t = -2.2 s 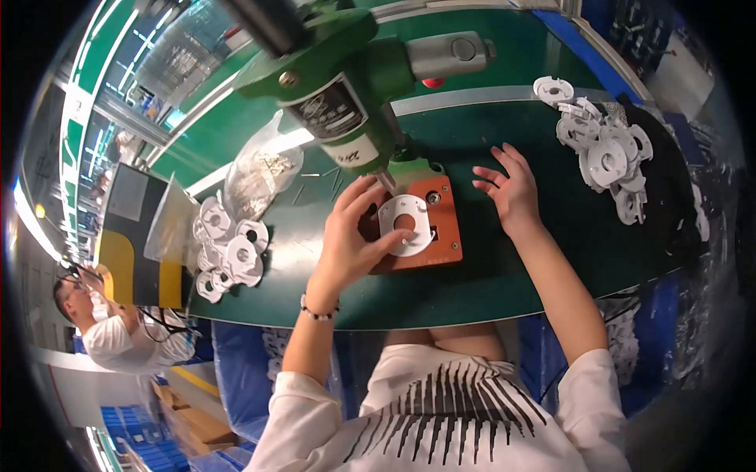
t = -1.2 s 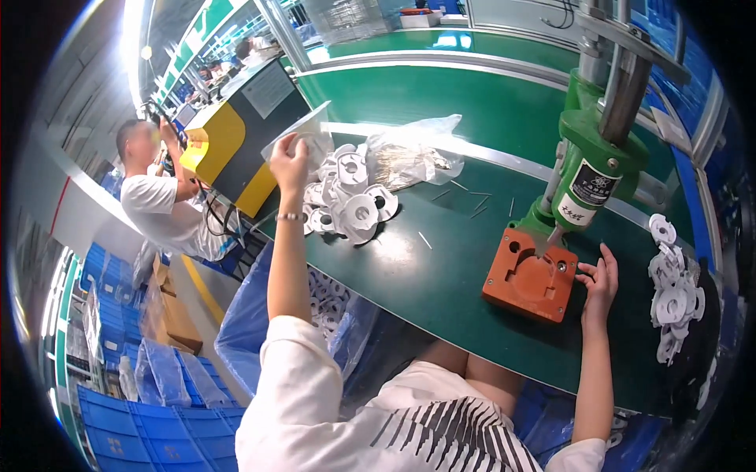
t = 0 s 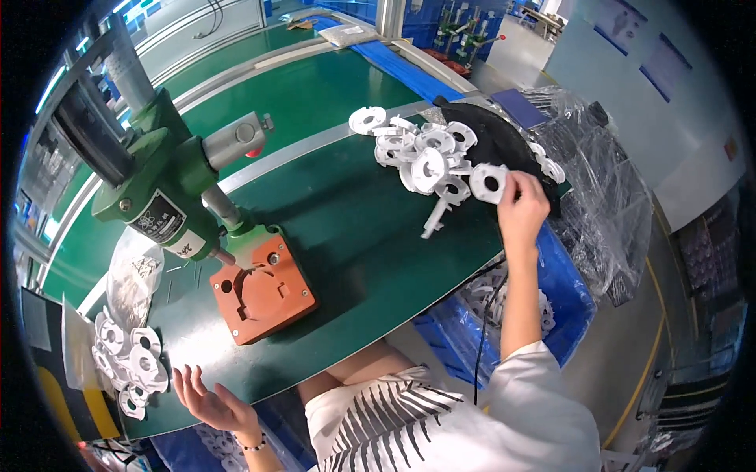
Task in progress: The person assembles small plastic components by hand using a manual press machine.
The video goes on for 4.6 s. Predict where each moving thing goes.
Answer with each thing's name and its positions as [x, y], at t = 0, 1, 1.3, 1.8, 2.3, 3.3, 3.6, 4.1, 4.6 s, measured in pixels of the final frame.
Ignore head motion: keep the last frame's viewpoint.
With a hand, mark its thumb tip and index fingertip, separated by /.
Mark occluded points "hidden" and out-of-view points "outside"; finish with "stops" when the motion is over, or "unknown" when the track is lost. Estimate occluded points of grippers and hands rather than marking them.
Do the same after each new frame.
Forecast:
white plastic ring plate: [490, 183] [273, 282] [274, 281] [286, 272] [280, 280] [278, 262] [276, 275] [268, 282] [268, 284]
thin metal pin: [189, 340] [189, 340] [189, 340] [189, 340] [189, 340] hidden hidden [234, 262] [241, 260]
left hand: [211, 385]/[181, 376] [249, 275]/[246, 263] [253, 273]/[237, 249] [270, 269]/[253, 235] [260, 267]/[248, 231] [171, 350]/[168, 345] [191, 292]/[189, 283] [237, 260]/[233, 255] [240, 258]/[238, 252]
right hand: [511, 175]/[512, 175] [285, 309]/[277, 286] [284, 315]/[277, 288] [289, 306]/[277, 284] [284, 313]/[279, 293] [294, 292]/[280, 280] [285, 323]/[281, 291] [278, 327]/[279, 297] [278, 325]/[279, 298]

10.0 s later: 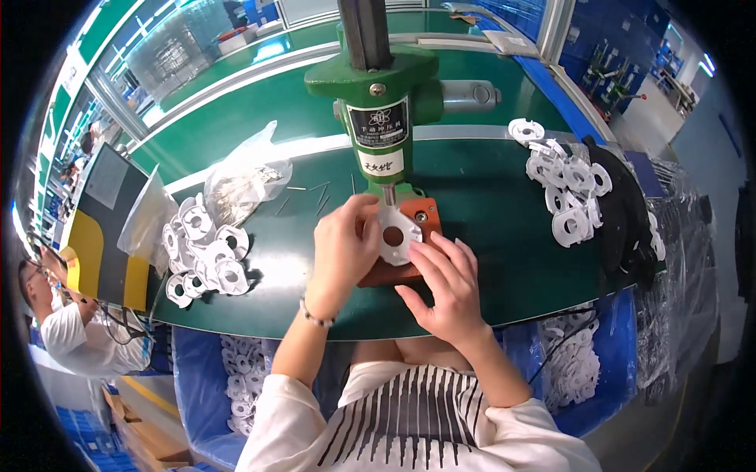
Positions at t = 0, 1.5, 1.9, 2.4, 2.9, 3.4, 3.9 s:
thin metal pin: hidden [322, 187] [353, 188] [380, 199] [387, 209] [392, 211] [394, 208]
left hand: [373, 219]/[374, 206] [322, 206]/[316, 201] [346, 192]/[345, 186] [379, 206]/[377, 194] [383, 210]/[383, 200] [388, 215]/[390, 203] [388, 216]/[389, 201]
right hand: [400, 287]/[413, 253] [435, 222]/[427, 219] [403, 262]/[405, 239] [401, 264]/[403, 248] [401, 264]/[409, 255] [400, 264]/[410, 255] [419, 254]/[422, 251]

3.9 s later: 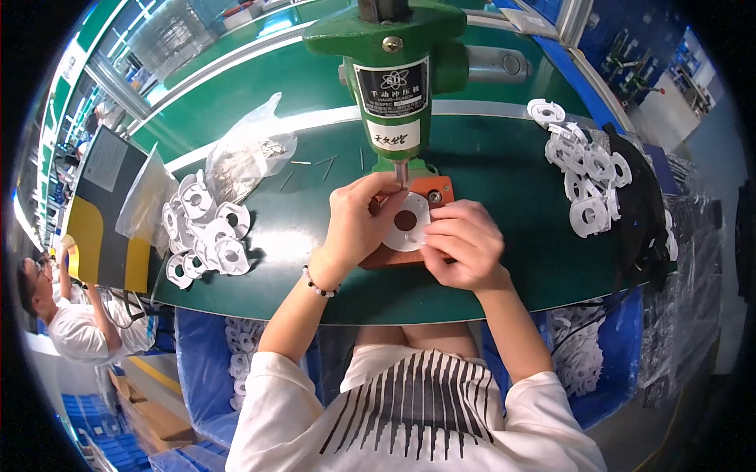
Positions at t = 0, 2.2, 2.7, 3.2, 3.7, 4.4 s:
white plastic ring plate: [405, 221] [400, 225] [357, 208] [200, 223] hidden hidden
white plastic ring plate: [587, 217] [587, 217] [583, 217] [579, 217] [404, 218] [406, 221]
left hand: [398, 196]/[399, 180] [386, 203]/[390, 193] [329, 193]/[324, 185] [213, 214]/[211, 208] [372, 263]/[370, 233] [364, 238]/[366, 211]
right hand: [430, 239]/[433, 236] [446, 100]/[442, 95] [585, 226]/[601, 219] [587, 213]/[596, 227] [416, 202]/[438, 203] [430, 253]/[430, 208]

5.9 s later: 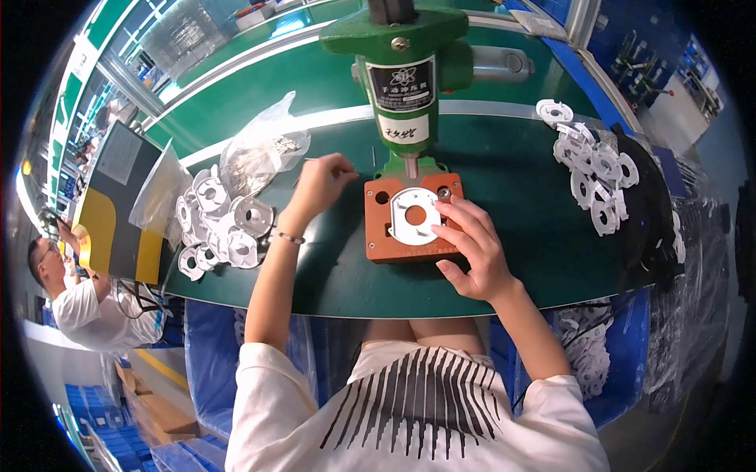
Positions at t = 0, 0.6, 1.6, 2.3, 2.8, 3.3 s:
thin metal pin: [356, 176] [355, 209] [447, 244] [404, 185] [410, 185] [414, 184]
left hand: [349, 176]/[346, 171] [346, 211]/[340, 201] [438, 254]/[439, 229] [397, 178]/[396, 173] [400, 184]/[401, 179] [408, 186]/[410, 178]
right hand: [436, 262]/[436, 228] [438, 263]/[438, 230] [447, 252]/[456, 247] [420, 264]/[420, 234] stops

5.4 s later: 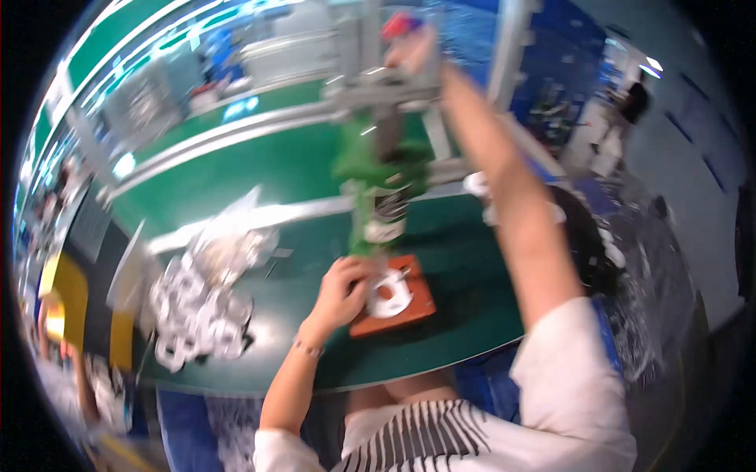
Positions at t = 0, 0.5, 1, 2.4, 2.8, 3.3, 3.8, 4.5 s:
white plastic ring plate: [386, 293] [365, 298] [253, 299] hidden hidden hidden hidden hidden
white plastic ring plate: hidden hidden hidden [527, 259] [520, 265] [490, 264] [363, 294] [378, 304]
metal press lever with red knob: [398, 47] [270, 14] [270, 14] [270, 14] [270, 14] [270, 14] hidden hidden
left hand: [361, 283]/[374, 273] [365, 302]/[355, 277] [247, 294]/[235, 281] [305, 280]/[310, 265] [314, 280]/[321, 265] [313, 291]/[321, 281] [339, 288]/[347, 271] [363, 315]/[354, 312]
right hand: [394, 55]/[392, 56] [394, 242]/[389, 248] [431, 234]/[423, 237] [517, 272]/[523, 271] [516, 284]/[521, 281] [511, 255]/[507, 255] [390, 305]/[387, 301] [389, 296]/[386, 275]

